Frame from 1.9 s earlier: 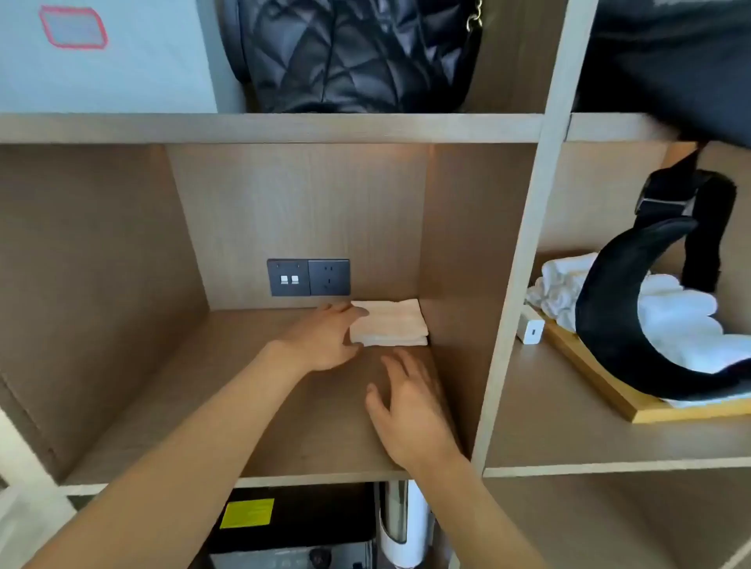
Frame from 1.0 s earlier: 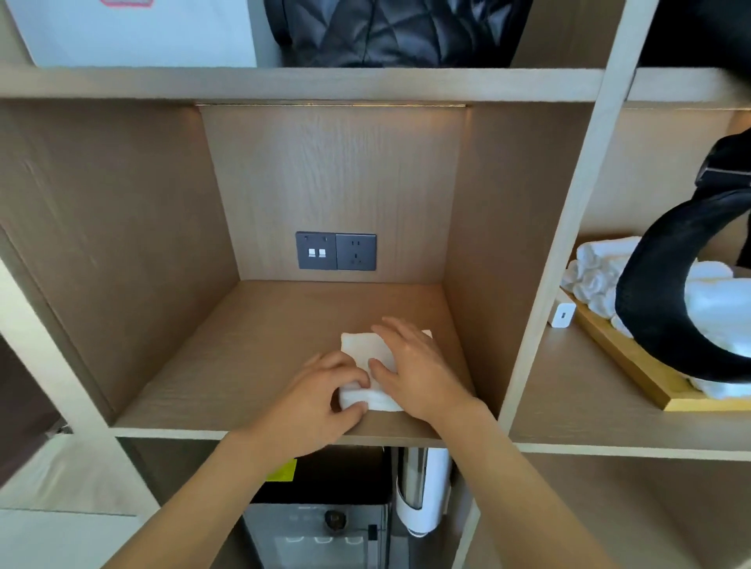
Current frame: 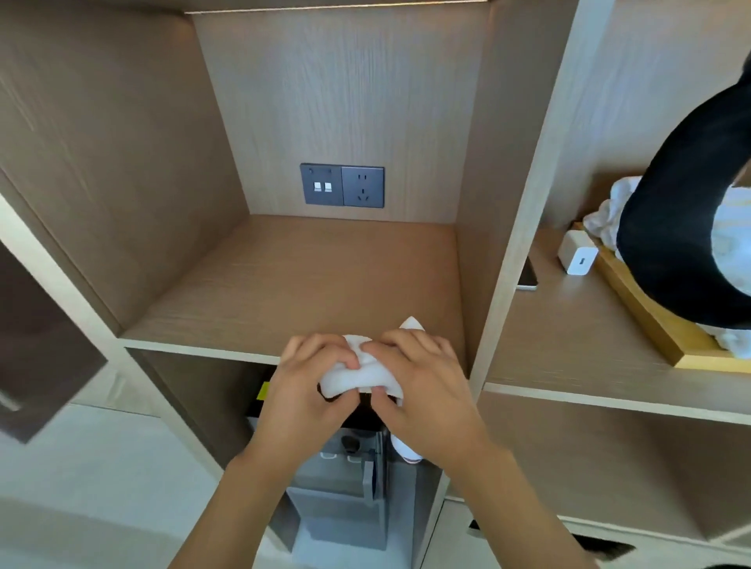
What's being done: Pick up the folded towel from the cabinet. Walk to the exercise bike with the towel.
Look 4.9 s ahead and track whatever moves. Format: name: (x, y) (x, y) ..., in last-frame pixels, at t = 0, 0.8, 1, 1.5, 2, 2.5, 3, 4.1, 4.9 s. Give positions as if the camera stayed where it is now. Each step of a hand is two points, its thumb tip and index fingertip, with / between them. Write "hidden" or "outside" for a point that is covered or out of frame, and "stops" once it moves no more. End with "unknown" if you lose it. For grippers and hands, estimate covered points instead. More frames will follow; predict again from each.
white towel: (366, 370) (123, 536) outside outside hidden hidden hidden hidden hidden
left hand: (353, 387)/(356, 370) outside/(83, 545) outside unknown
right hand: (375, 385)/(365, 352) (150, 541)/(129, 518) outside outside unknown

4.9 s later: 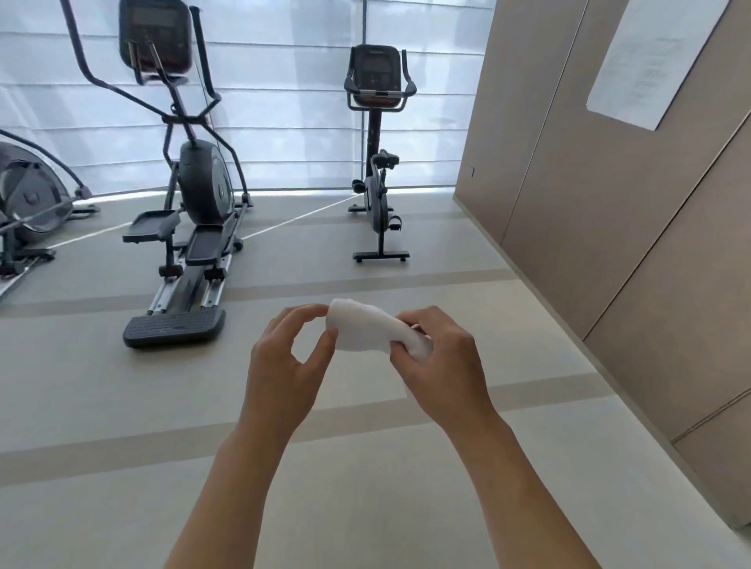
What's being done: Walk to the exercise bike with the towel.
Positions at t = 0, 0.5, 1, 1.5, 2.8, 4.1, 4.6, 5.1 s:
white towel: (374, 327) (428, 266) (426, 202) (394, 180) (422, 142) (374, 125) (385, 114) (386, 118)
left hand: (333, 331)/(332, 315) (398, 261)/(396, 251) (405, 195)/(406, 190) (376, 173)/(377, 169) (414, 134)/(417, 129) (360, 115)/(359, 109) (371, 106)/(370, 102) (372, 113)/(371, 108)
right hand: (397, 343)/(397, 325) (445, 279)/(443, 266) (438, 215)/(437, 203) (406, 189)/(403, 181) (425, 147)/(427, 144) (379, 125)/(375, 121) (389, 114)/(387, 110) (390, 118)/(388, 114)

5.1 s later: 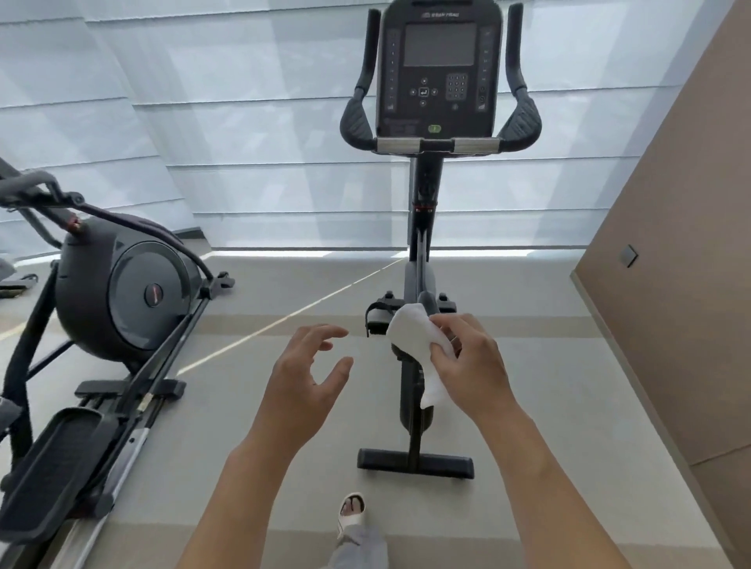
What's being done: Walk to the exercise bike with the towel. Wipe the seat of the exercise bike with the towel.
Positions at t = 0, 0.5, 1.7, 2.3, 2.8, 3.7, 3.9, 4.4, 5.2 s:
white towel: (420, 341) (413, 294) (426, 312) (412, 315) (390, 324) (433, 314) (423, 291) (446, 330) (415, 307)
left hand: (350, 362)/(348, 337) (361, 259)/(365, 241) (404, 338)/(399, 325) (404, 343)/(399, 326) (380, 352)/(374, 335) (410, 345)/(402, 331) stops
right hand: (435, 344)/(430, 319) (426, 294)/(422, 283) (425, 321)/(429, 310) (416, 319)/(417, 308) (388, 321)/(391, 321) (419, 318)/(445, 308) (415, 293)/(432, 290) (443, 338)/(457, 323) (403, 305)/(412, 310)

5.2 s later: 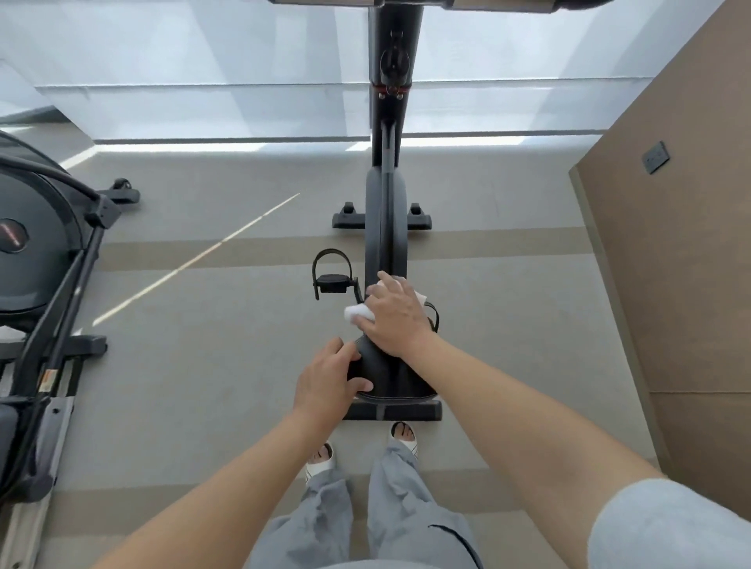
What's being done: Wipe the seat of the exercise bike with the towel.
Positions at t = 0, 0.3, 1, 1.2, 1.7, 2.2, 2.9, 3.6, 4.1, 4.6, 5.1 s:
white towel: (375, 309) (342, 357) (368, 292) (393, 302) (409, 323) (397, 280) (397, 355) (369, 286) (354, 375) (362, 382) (417, 341)
left hand: (369, 383)/(357, 359) (329, 401)/(321, 392) (344, 379)/(342, 361) (373, 384)/(358, 331) (382, 390)/(373, 323) (385, 391)/(376, 325) (379, 394)/(364, 330) (377, 387)/(367, 328) (319, 404)/(315, 367) (291, 375)/(304, 353) (380, 395)/(371, 330)
right hand: (356, 313)/(371, 308) (328, 365)/(342, 355) (367, 296)/(373, 280) (397, 314)/(408, 290) (401, 332)/(422, 317) (394, 287)/(400, 286) (392, 372)/(388, 339) (371, 294)/(371, 285) (345, 401)/(334, 369) (367, 400)/(348, 399) (417, 357)/(428, 330)

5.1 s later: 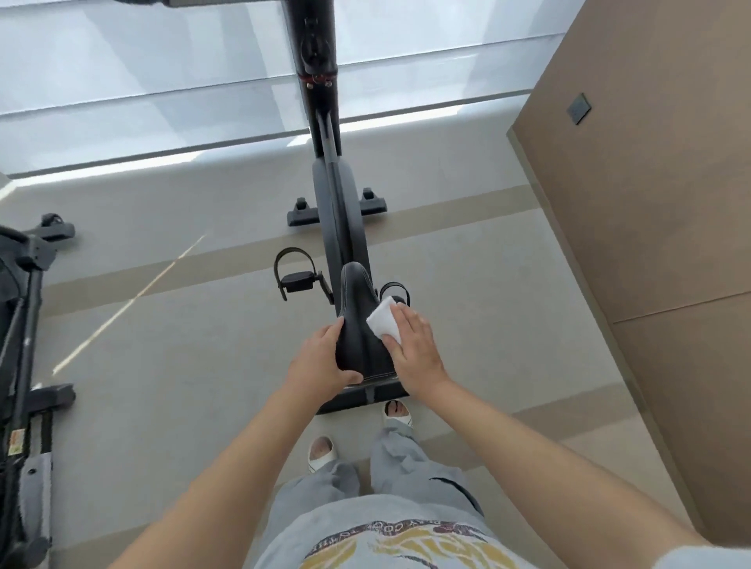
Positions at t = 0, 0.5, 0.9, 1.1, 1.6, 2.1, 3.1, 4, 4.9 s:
white towel: (385, 320) (402, 302) (381, 311) (357, 273) (327, 276) (383, 334) (365, 334) (378, 315) (335, 254)
left hand: (360, 378)/(340, 319) (358, 375)/(343, 313) (357, 373)/(339, 311) (355, 373)/(341, 310) (355, 372)/(334, 318) (346, 370)/(324, 343) (318, 363)/(321, 356) (309, 369)/(317, 348) (334, 364)/(341, 332)
right hand: (388, 335)/(394, 308) (401, 300)/(394, 319) (369, 321)/(390, 297) (341, 290)/(369, 262) (321, 276)/(342, 287) (385, 361)/(364, 330) (351, 361)/(346, 327) (366, 321)/(386, 296) (340, 259)/(349, 251)

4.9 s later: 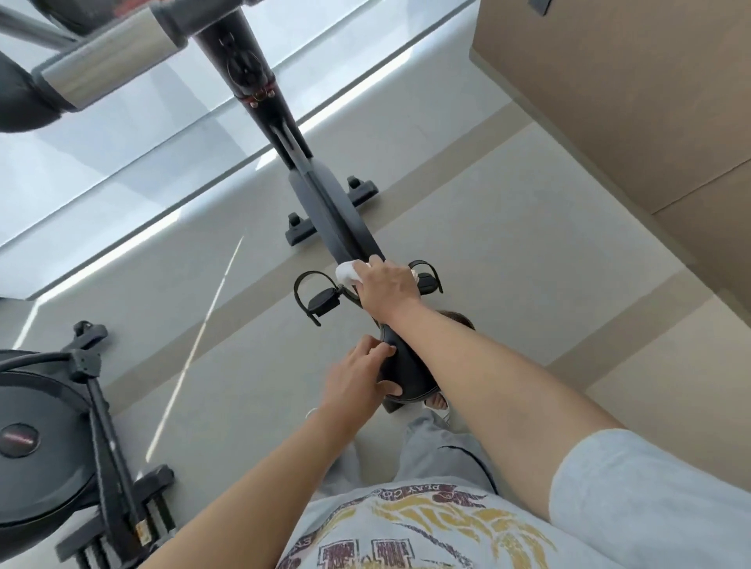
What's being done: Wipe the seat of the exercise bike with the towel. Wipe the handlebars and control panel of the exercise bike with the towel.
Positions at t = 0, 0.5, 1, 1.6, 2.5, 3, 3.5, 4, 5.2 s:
white towel: (351, 275) (394, 338) (334, 323) outside outside outside outside outside outside
left hand: (395, 387)/(389, 351) (316, 375)/(326, 364) (171, 300)/(182, 290) outside outside outside outside outside outside
right hand: (358, 278)/(363, 265) (384, 356)/(382, 318) (347, 342)/(341, 315) (27, 127)/outside outside outside outside outside outside

